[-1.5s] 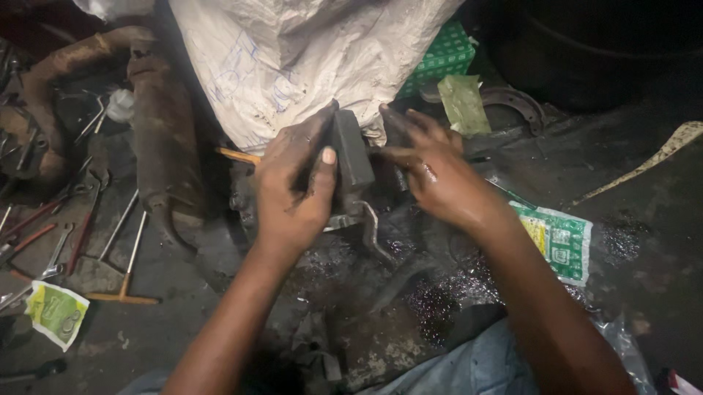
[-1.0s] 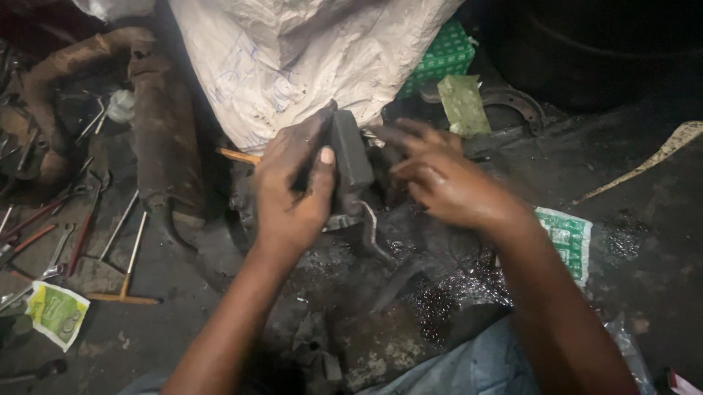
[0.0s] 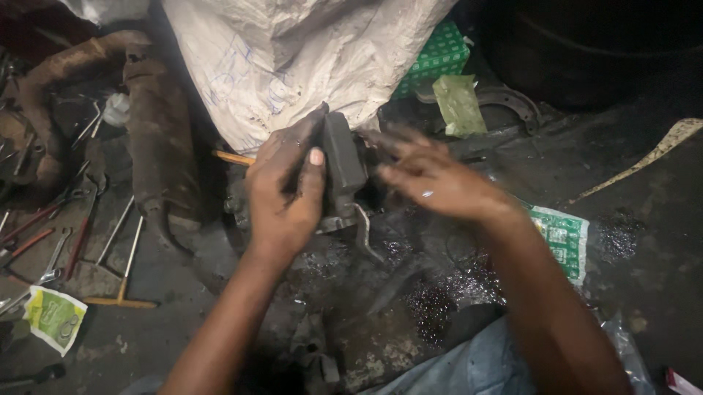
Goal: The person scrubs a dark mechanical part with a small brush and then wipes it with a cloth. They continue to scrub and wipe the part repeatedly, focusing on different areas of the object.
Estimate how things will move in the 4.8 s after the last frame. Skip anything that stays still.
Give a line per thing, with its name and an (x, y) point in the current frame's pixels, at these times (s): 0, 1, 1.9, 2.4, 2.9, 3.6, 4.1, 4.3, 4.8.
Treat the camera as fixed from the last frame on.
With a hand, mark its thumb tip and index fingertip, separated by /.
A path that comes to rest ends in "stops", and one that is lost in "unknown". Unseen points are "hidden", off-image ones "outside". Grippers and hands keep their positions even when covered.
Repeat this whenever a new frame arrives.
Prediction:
small green-handled screwdriver: (506, 192) (504, 189) (435, 123) (406, 142) (417, 128) (435, 122) (415, 132) (426, 137) (383, 180)
right hand: (380, 175)/(381, 182) (505, 186)/(516, 183) (414, 143)/(414, 128) (402, 136)/(412, 118) (416, 122)/(423, 121) (415, 136)/(429, 124) (406, 131)/(423, 119) (429, 142)/(435, 128) (382, 194)/(375, 155)

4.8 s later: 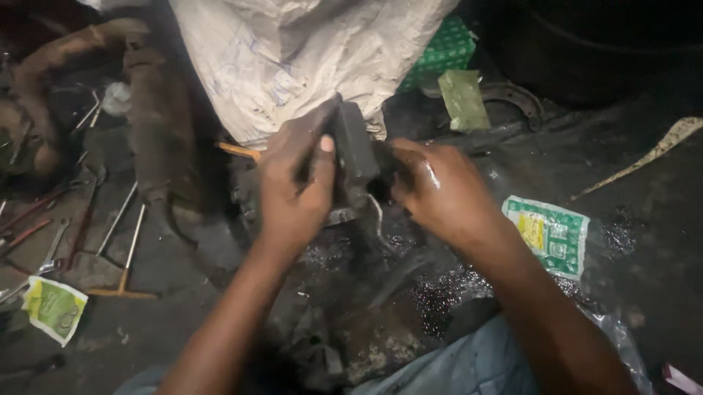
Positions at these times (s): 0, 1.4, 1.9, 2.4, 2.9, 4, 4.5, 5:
right hand: (394, 187)/(387, 147) (391, 222)/(399, 201) (392, 203)/(395, 179) (399, 198)/(401, 187) (390, 217)/(395, 194) (397, 204)/(397, 183) (389, 181)/(391, 160) (429, 207)/(438, 173)

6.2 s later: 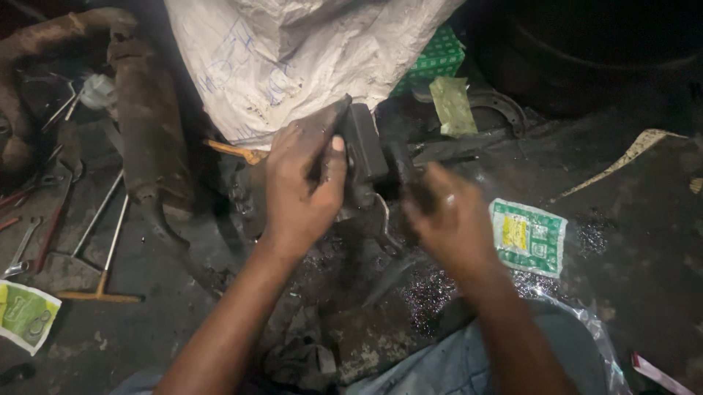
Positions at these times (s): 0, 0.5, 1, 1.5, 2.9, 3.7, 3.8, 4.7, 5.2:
small green-handled screwdriver: (415, 194) (406, 205) (405, 214) (419, 192) hidden hidden hidden hidden (452, 164)
right hand: (408, 202)/(424, 178) (403, 217)/(412, 196) (402, 217)/(407, 191) (404, 200)/(411, 181) (404, 204)/(406, 176) (392, 206)/(399, 173) (389, 208)/(398, 170) (383, 194)/(389, 176) (452, 168)/(463, 142)

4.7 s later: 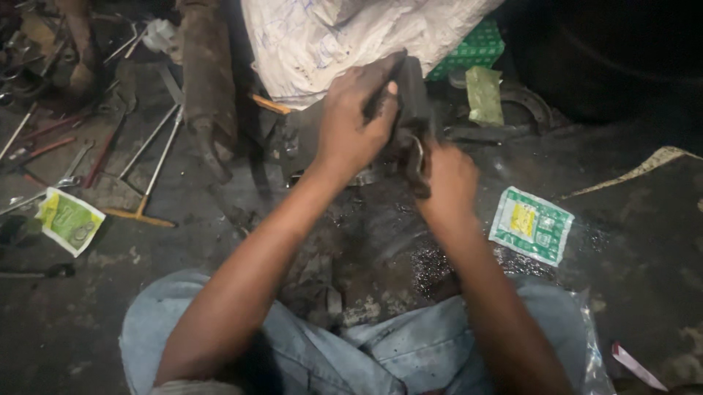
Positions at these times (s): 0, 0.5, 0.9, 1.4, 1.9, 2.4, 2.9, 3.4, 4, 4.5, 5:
dark metal crankshaft and piston assembly: (412, 106) (423, 98) (425, 95) (425, 91) (422, 91) (422, 90) (424, 89) (426, 88) (428, 94) stops
small green-handled screwdriver: hidden (478, 136) (462, 135) (452, 139) (434, 152) (434, 150) (459, 152) (451, 164) (441, 153) (440, 150) (467, 123)
left hand: (393, 91)/(394, 54) (392, 89)/(399, 56) (390, 89)/(400, 54) (393, 84)/(401, 51) (395, 85)/(403, 49) (395, 89)/(401, 56) (396, 94)/(402, 51) (399, 90)/(408, 49) (397, 91)/(401, 56) (397, 92)/(404, 55) (400, 86)/(406, 46)
right hand: (415, 152)/(421, 139) (478, 140)/(491, 119) (463, 136)/(476, 128) (444, 145)/(455, 130) (435, 160)/(445, 141) (434, 152)/(439, 133) (441, 148)/(448, 144) (439, 165)/(453, 152) (432, 150)/(442, 131) (432, 151)/(443, 133) (461, 121)/(465, 120)

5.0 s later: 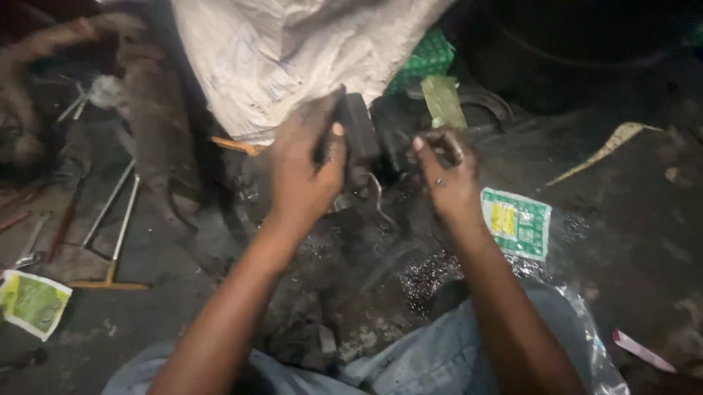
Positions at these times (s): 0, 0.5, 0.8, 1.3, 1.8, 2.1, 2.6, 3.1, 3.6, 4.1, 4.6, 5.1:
small green-handled screwdriver: (424, 144) (441, 132) (435, 136) (439, 136) (435, 140) (433, 149) (429, 146) (439, 155) (436, 168) (437, 174) (431, 173) (424, 175)
left hand: (340, 127)/(338, 87) (433, 217)/(447, 189) (436, 230)/(441, 201) (426, 229)/(417, 208) (342, 150)/(379, 130) (356, 137)/(360, 101) (361, 138)/(350, 96) (358, 138)/(348, 95) (363, 141)/(348, 97) (362, 142)/(350, 98) (362, 144)/(350, 98) (386, 155)/(327, 69)
right hand: (417, 143)/(422, 140) (431, 135)/(435, 132) (429, 141)/(435, 134) (435, 138)/(439, 136) (437, 140)/(438, 140) (421, 152)/(420, 137) (419, 151)/(424, 155) (431, 153)/(438, 152) (428, 166)/(437, 153) (430, 184)/(432, 169) (423, 181)/(436, 164) (417, 180)/(420, 167)

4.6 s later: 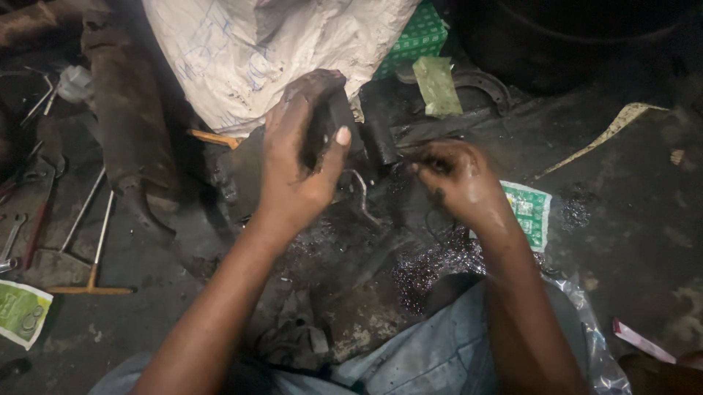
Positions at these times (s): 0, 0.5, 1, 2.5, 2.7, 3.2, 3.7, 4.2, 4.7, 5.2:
dark metal crankshaft and piston assembly: (342, 136) (340, 138) (337, 145) (332, 137) (330, 135) (339, 150) (316, 152) stops
small green-handled screwdriver: (424, 161) (416, 164) (411, 160) (402, 168) (416, 162) (398, 169) (410, 182) (407, 180) (404, 157) (411, 168)
left hand: (343, 136)/(328, 85) (370, 148)/(295, 52) (377, 152)/(288, 53) (365, 153)/(299, 61) (362, 148)/(297, 60) (367, 168)/(315, 87) (342, 160)/(303, 75) (343, 159)/(314, 79) (343, 156)/(318, 86) (342, 158)/(316, 79)
right hand: (416, 171)/(429, 151) (409, 170)/(412, 155) (408, 165)/(409, 150) (396, 179)/(395, 156) (408, 170)/(415, 157) (396, 184)/(398, 162) (401, 194)/(407, 166) (393, 182)/(406, 174) (396, 164)/(402, 157) (401, 168)/(415, 161)

